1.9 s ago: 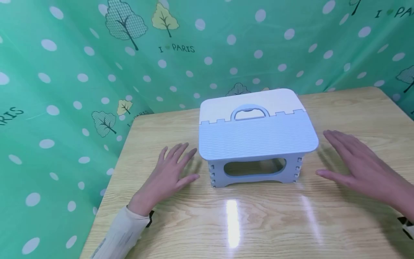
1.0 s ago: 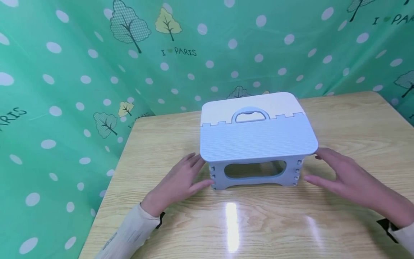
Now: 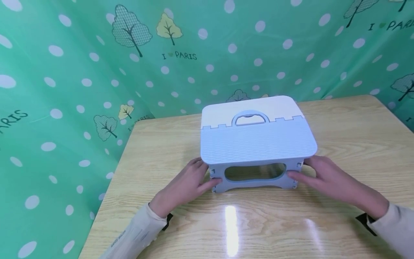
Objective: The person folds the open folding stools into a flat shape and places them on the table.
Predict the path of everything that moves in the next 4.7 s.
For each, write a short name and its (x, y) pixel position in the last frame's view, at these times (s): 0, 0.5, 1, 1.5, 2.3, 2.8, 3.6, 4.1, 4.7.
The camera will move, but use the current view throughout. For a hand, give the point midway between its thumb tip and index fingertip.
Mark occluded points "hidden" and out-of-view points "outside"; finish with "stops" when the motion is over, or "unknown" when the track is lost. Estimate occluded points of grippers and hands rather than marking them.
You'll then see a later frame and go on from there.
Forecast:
left hand: (218, 170) (219, 171) (221, 170) (221, 171) (220, 178) (221, 175) (220, 176) (219, 178) (218, 183)

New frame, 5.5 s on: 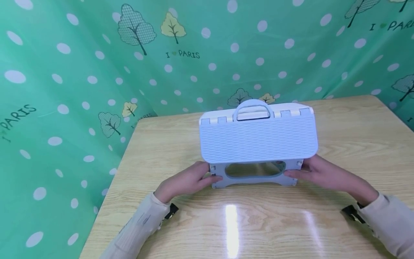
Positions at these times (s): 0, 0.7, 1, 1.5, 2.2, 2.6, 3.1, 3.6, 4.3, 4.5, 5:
left hand: (218, 180) (221, 176) (222, 173) (220, 177) (222, 174) (223, 169) (223, 169) stops

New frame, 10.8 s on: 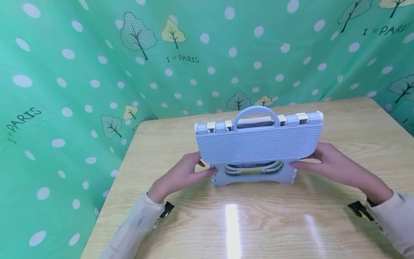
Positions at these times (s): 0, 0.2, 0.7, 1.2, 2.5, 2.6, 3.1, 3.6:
left hand: (217, 162) (217, 161) (217, 161) (217, 162) (217, 164) (217, 164) (214, 164) (212, 171)
right hand: (289, 152) (288, 153) (288, 153) (289, 152) (288, 153) (288, 153) (287, 157) (286, 160)

